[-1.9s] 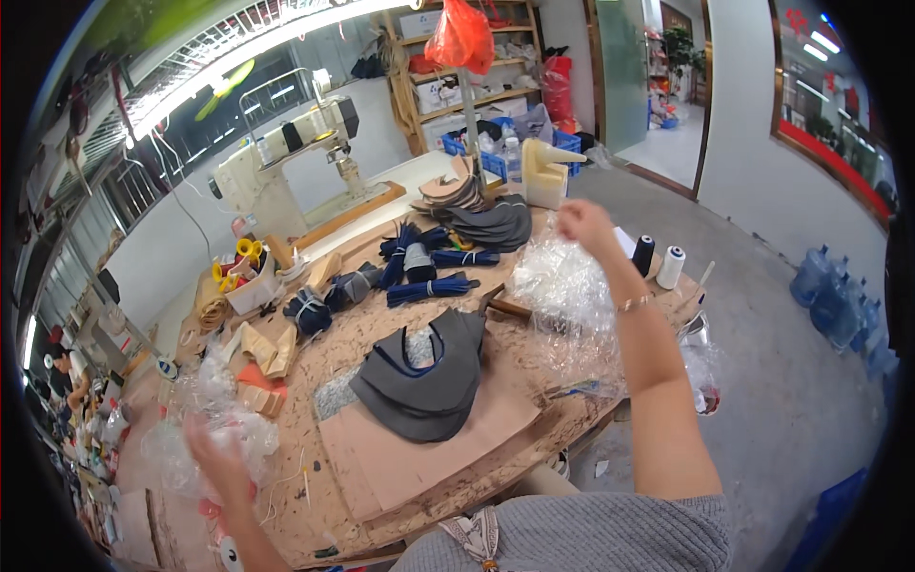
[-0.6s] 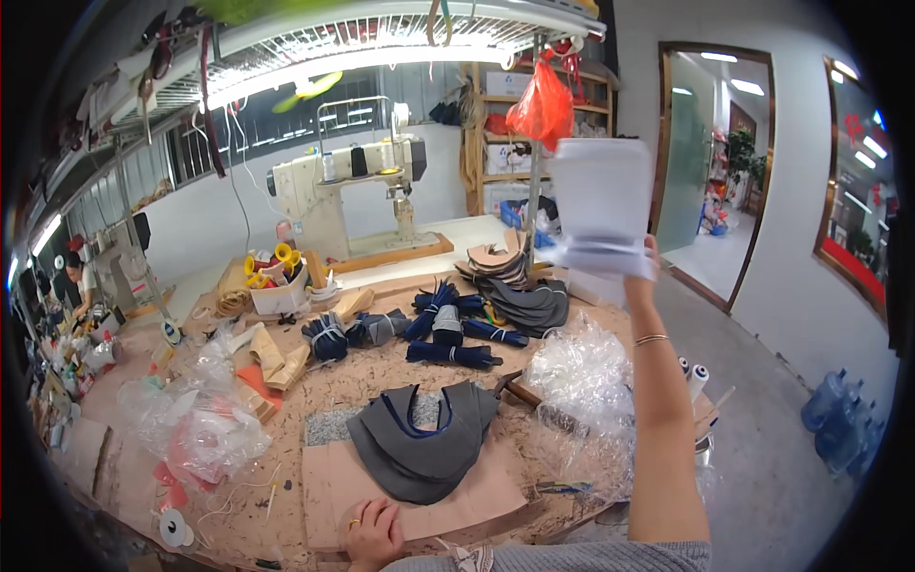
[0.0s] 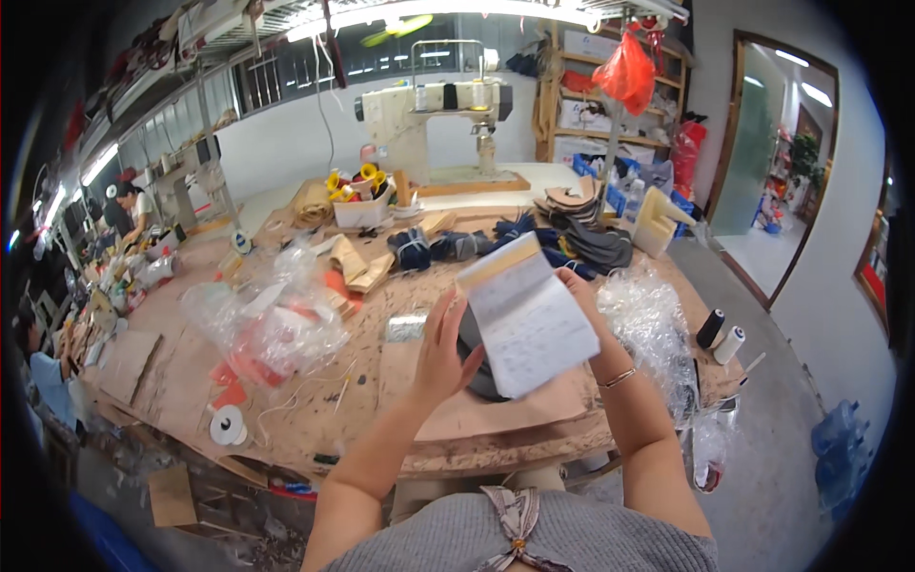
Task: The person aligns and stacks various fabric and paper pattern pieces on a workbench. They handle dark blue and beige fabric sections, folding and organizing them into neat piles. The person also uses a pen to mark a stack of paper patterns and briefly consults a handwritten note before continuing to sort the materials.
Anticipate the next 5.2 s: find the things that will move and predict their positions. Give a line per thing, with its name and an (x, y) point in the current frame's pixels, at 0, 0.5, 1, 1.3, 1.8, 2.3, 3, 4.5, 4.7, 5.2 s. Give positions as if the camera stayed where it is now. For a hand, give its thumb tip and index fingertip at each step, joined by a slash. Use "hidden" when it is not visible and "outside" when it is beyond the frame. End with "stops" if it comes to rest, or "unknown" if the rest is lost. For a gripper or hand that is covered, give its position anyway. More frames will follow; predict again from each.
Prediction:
white notepad: (526, 315) (455, 360) (447, 356) (444, 366) (444, 364) (446, 375) (445, 373) (444, 363) (451, 372) (434, 394)
left hand: (481, 346)/(464, 304) (408, 304)/(422, 304) (411, 317)/(415, 315) (396, 316)/(408, 318) (392, 314)/(407, 314) (418, 330)/(418, 323) (418, 325)/(420, 322) (435, 345)/(433, 336) (433, 342)/(430, 332) (398, 352)/(368, 339)
right hand: (536, 290)/(542, 281) (476, 355)/(482, 350) (476, 318)/(477, 322) (480, 344)/(480, 359) (476, 370)/(479, 345) (502, 432)/(487, 422) (494, 429)/(486, 424) (418, 293)/(414, 275) (432, 327)/(424, 303) (436, 364)/(424, 330)

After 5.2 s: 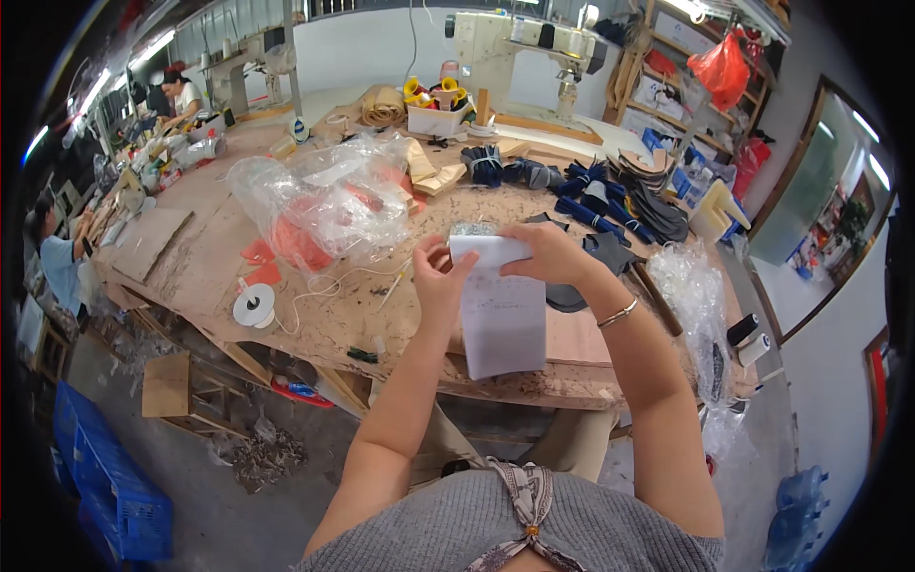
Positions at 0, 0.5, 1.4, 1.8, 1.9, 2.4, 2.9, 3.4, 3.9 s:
white notepad: (499, 305) (513, 349) (702, 332) stops
stack of grey and navy fabric pieces: (593, 257) (593, 257) (556, 268) (566, 270) stops
left hand: (470, 254)/(440, 234) (481, 305)/(480, 306) (512, 234)/(505, 227) (533, 252)/(527, 237) (537, 254)/(532, 238) (537, 257)/(531, 240) (535, 257)/(532, 238) (535, 257)/(532, 238) (545, 267)/(544, 242)
right hand: (508, 274)/(503, 237) (535, 315)/(538, 297) (552, 256)/(568, 238) (548, 258)/(560, 242) (550, 257)/(558, 245) (548, 266)/(545, 260) (546, 266)/(544, 259) (548, 264)/(548, 256) (597, 258)/(623, 261)

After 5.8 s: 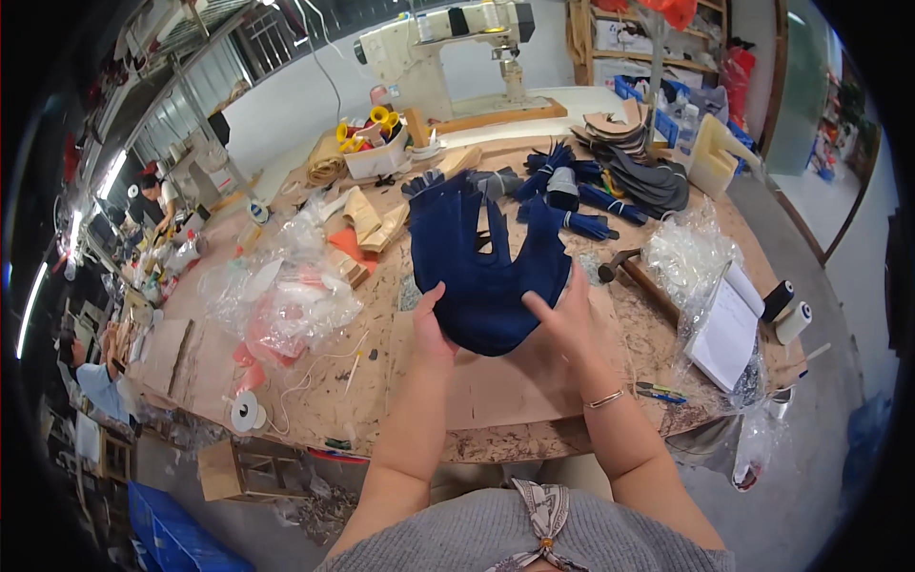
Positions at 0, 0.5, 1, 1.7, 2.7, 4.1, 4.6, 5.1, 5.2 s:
white notepad: (725, 327) (725, 327) (725, 327) (725, 327) (725, 327) (644, 184) (634, 201) stops
stack of grey and navy fabric pieces: (486, 279) (478, 275) (477, 276) (483, 277) (388, 197) (494, 254) (480, 274) (450, 301) (450, 301)
clear plastic bag: (691, 265) (691, 265) (691, 265) (691, 265) (691, 265) (691, 265) (692, 286) (689, 308) (686, 329)
left hand: (441, 285)/(453, 267) (427, 279)/(452, 266) (421, 278)/(445, 263) (419, 278)/(444, 264) (390, 211)/(366, 195) (513, 308)/(517, 300) (513, 301)/(517, 298) (627, 439)/(643, 424) (645, 399)/(661, 375)
right hand: (526, 299)/(551, 260) (517, 318)/(512, 303) (499, 342)/(493, 320) (506, 328)/(504, 311) (567, 322)/(572, 302) (673, 215)/(675, 190) (723, 330)/(739, 289) (729, 247)/(734, 235) (676, 292)/(677, 273)

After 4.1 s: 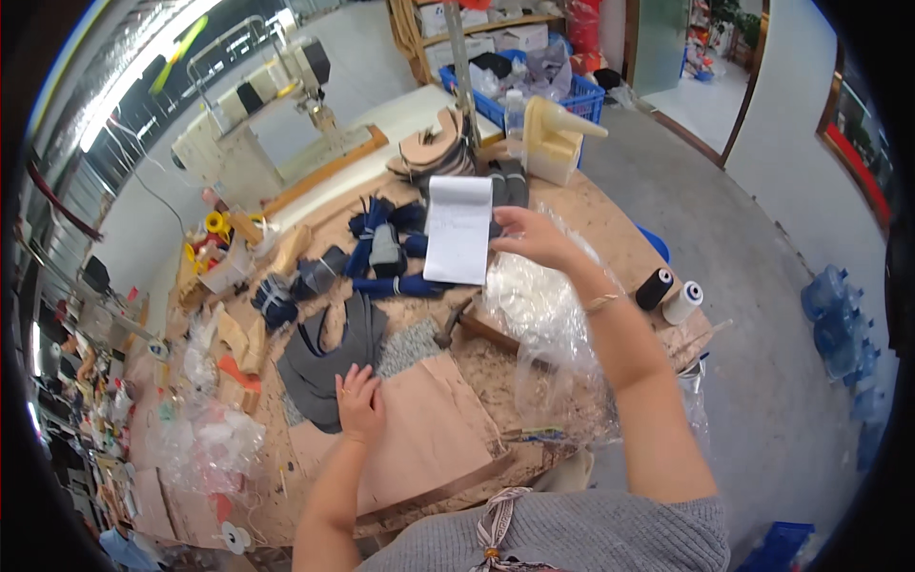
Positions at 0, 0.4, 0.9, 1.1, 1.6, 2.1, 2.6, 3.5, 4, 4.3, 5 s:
white notepad: (459, 230) (450, 257) stops
stack of grey and navy fabric pieces: (329, 369) (318, 404) (301, 444) stops
clear plastic bag: (540, 312) (547, 312) (523, 379) (491, 449) (412, 481) (404, 428) (382, 463) (497, 332) (531, 428) (547, 452) (547, 452)
stack of white pattern sheets: (533, 295) (533, 295) (528, 318) (512, 343) (432, 398) (428, 358) (412, 357) (364, 409) (338, 356) (504, 335) (517, 361)
left hand: (377, 387)/(377, 379) (372, 386)/(374, 382) (498, 496)/(505, 485) (497, 469)/(501, 452) (411, 418)/(395, 392) (407, 408)/(392, 392) (413, 403)/(393, 383) (344, 439)/(336, 429) (291, 408)/(288, 385) (451, 359)/(443, 346) (483, 364)/(479, 348)
right hand: (503, 250)/(504, 213) (597, 338)/(609, 285) (561, 293)/(566, 276) (489, 385)/(484, 368) (398, 547)/(380, 541) (444, 314)/(459, 304) (435, 341)/(428, 344) (609, 247)/(609, 251) (474, 381)/(483, 349) (557, 375)/(542, 371) (545, 389)/(558, 379)

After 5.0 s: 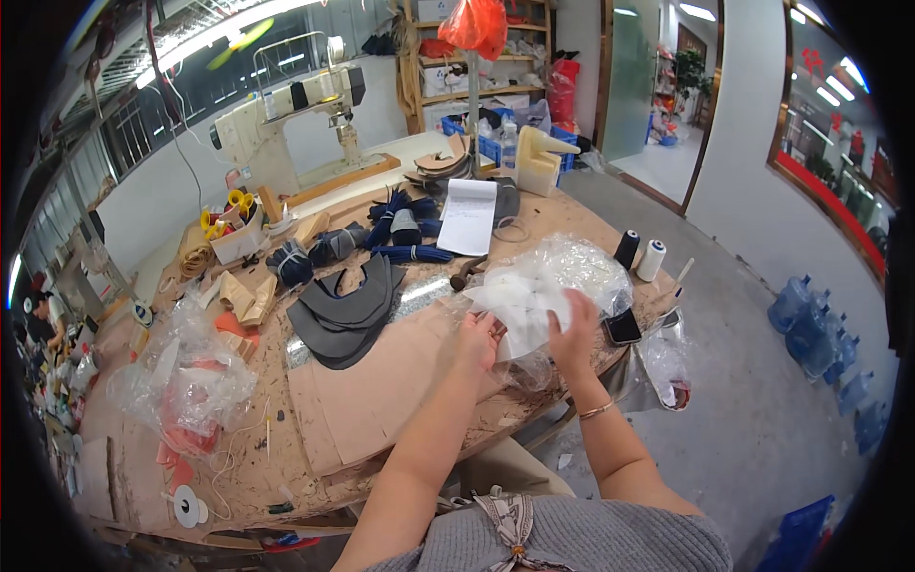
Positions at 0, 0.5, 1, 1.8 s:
left hand: (492, 312)/(488, 300) (500, 311)/(496, 306) (492, 315)/(487, 310) (491, 384)/(488, 367)
right hand: (554, 311)/(564, 296) (510, 290)/(509, 284) (589, 265)/(584, 269) (516, 343)/(512, 344)

